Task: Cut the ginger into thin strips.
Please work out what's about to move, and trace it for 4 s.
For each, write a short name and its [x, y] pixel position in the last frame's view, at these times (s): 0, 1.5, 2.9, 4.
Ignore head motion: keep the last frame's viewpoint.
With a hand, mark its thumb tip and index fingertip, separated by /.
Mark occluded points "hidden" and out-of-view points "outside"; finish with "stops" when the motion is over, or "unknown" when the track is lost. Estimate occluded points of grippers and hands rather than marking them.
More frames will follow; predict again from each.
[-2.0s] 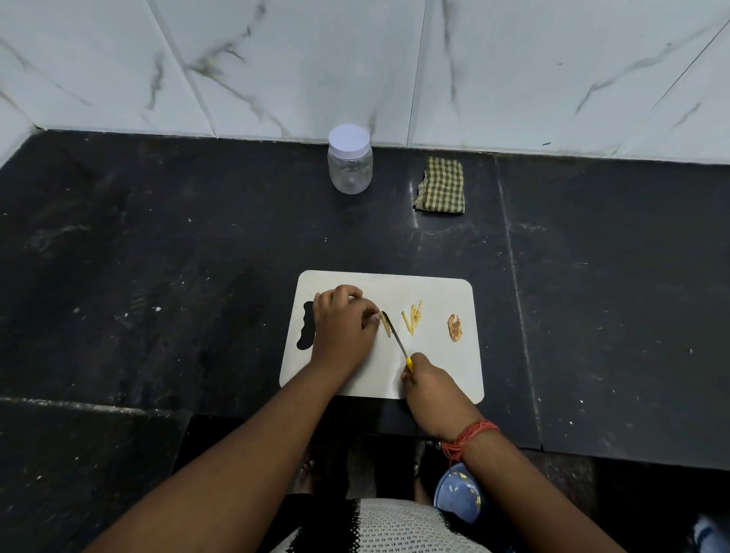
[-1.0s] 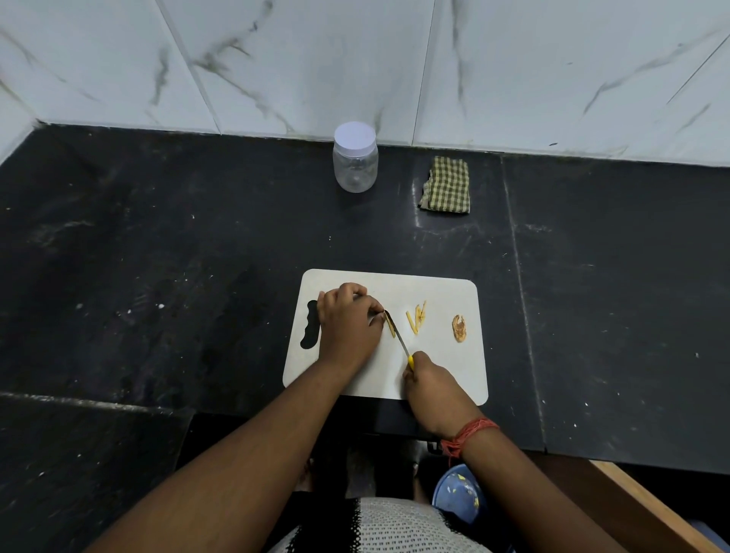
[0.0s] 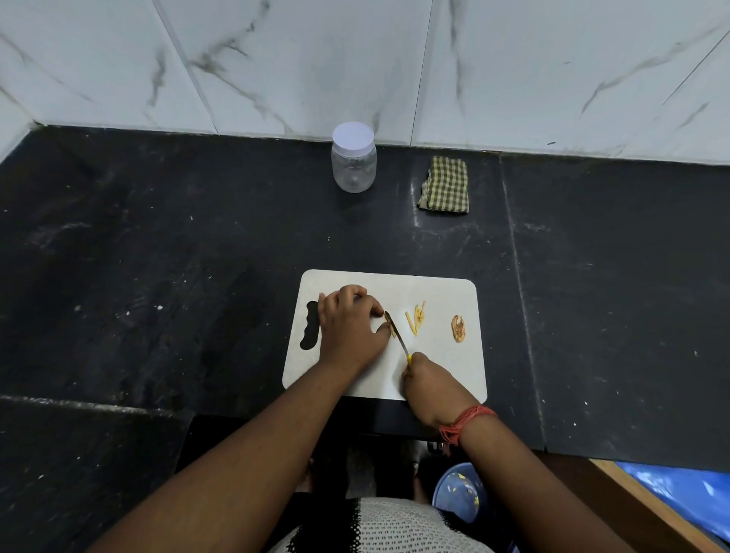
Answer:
yellow-handled knife: [403, 344] [411, 369] [439, 360] [455, 357]
narrow ginger slice: [391, 326] [392, 327] [397, 325] [406, 318]
left hand: [383, 323]/[377, 314] [384, 322]/[377, 313] [390, 324]/[383, 325] [400, 319]/[393, 314]
right hand: [414, 375]/[414, 377] [431, 412]/[429, 413] [432, 388]/[437, 396] [448, 387]/[451, 394]

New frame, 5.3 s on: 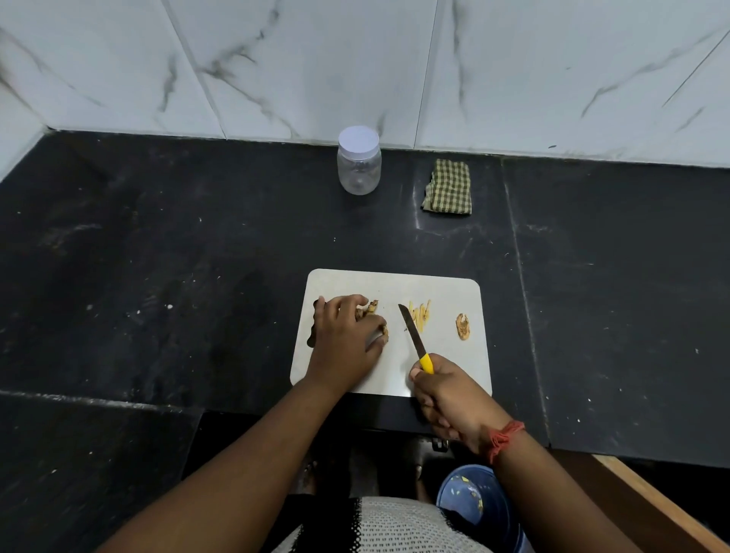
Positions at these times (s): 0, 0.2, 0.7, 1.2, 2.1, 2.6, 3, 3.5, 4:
yellow-handled knife: [419, 343] [415, 349] [404, 354] stops
left hand: [380, 337]/[378, 330] [378, 335]/[374, 324] [378, 354]/[379, 330] stops

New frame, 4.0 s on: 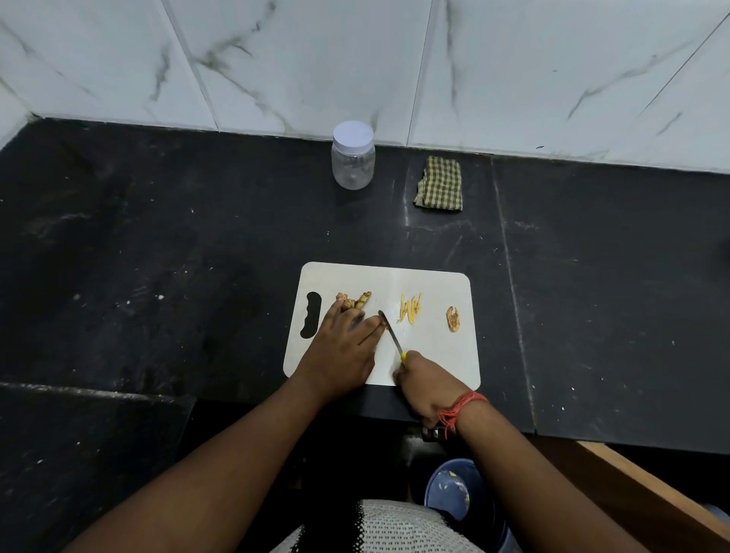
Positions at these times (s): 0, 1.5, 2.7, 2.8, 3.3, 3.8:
yellow-handled knife: [397, 342] [400, 353] [430, 332] [432, 329] [428, 319] [420, 318]
knobby ginger root: [355, 302] [355, 302] [355, 302] [355, 302] [362, 300] [376, 298]
narrow ginger slice: [383, 324] [382, 321] [390, 313] [395, 309] hidden hidden
left hand: [368, 348]/[376, 325] [369, 350]/[378, 326] [383, 344]/[388, 315] [389, 339]/[391, 309] [353, 313]/[353, 299] [369, 307]/[370, 303]
right hand: [400, 370]/[405, 374] [402, 379]/[404, 382] [423, 357]/[429, 367] [425, 353]/[431, 362] [422, 343]/[429, 355] [414, 343]/[420, 355]

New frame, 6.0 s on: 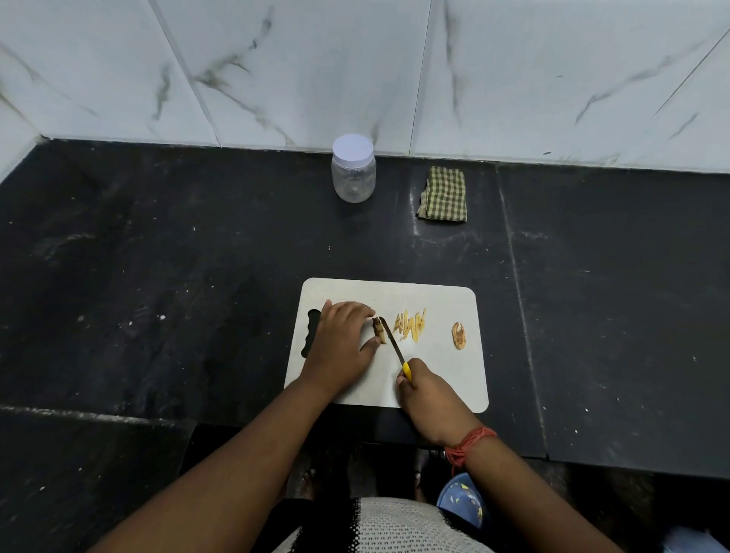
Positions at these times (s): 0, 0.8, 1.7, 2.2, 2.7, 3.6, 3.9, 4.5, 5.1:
yellow-handled knife: [398, 351] [391, 345] [389, 342] [390, 341] [394, 344] [398, 343] [396, 342] [389, 337] [398, 347]
right hand: [401, 375]/[406, 383] [399, 374]/[401, 376] [398, 373]/[397, 371] [393, 370]/[395, 373] [393, 373]/[399, 375] [403, 360]/[409, 368] [400, 359]/[406, 368] [402, 363]/[405, 350] [413, 375]/[413, 374]

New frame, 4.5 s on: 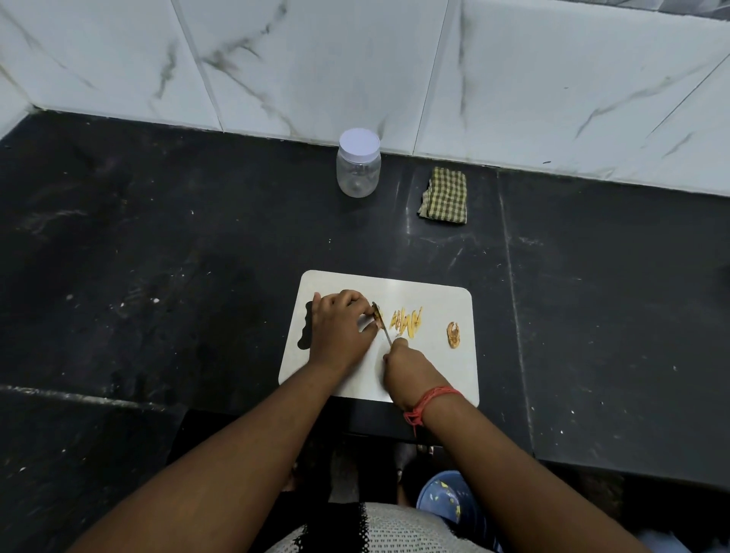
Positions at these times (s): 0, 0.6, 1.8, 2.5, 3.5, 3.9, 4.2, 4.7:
yellow-handled knife: [386, 332] [394, 342] [420, 337] [405, 337] [396, 331] [394, 334] [390, 331] [394, 342]
left hand: [373, 319]/[369, 312] [377, 318]/[370, 311] [379, 323]/[384, 304] [378, 324]/[379, 298] [374, 334]/[376, 320] stops
right hand: [398, 358]/[400, 346] [408, 371]/[407, 369] [414, 357]/[421, 376] [406, 359]/[414, 369] [405, 359]/[403, 358] [405, 364]/[401, 359] [405, 364]/[400, 353] [408, 371]/[405, 361]

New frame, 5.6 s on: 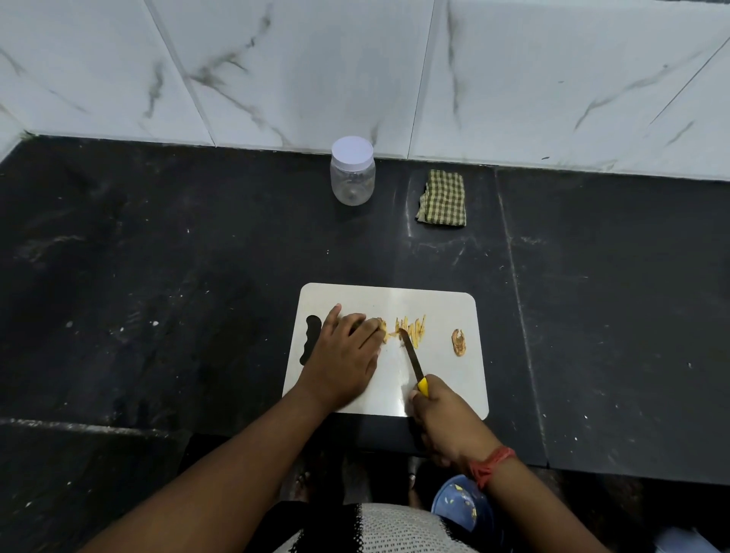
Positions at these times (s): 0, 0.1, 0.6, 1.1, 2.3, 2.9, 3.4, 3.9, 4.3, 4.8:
yellow-handled knife: [415, 364] [413, 357] [409, 369] [408, 350] [397, 347] [394, 347] [398, 355] [402, 357] stops
right hand: [411, 388]/[417, 403] [411, 382]/[418, 396] [420, 398]/[422, 403] [410, 374]/[413, 384] [406, 373]/[403, 374] [412, 380]/[404, 373] [411, 389]/[408, 383] [415, 388]/[412, 393] [418, 387]/[413, 394] [431, 401]/[423, 401]

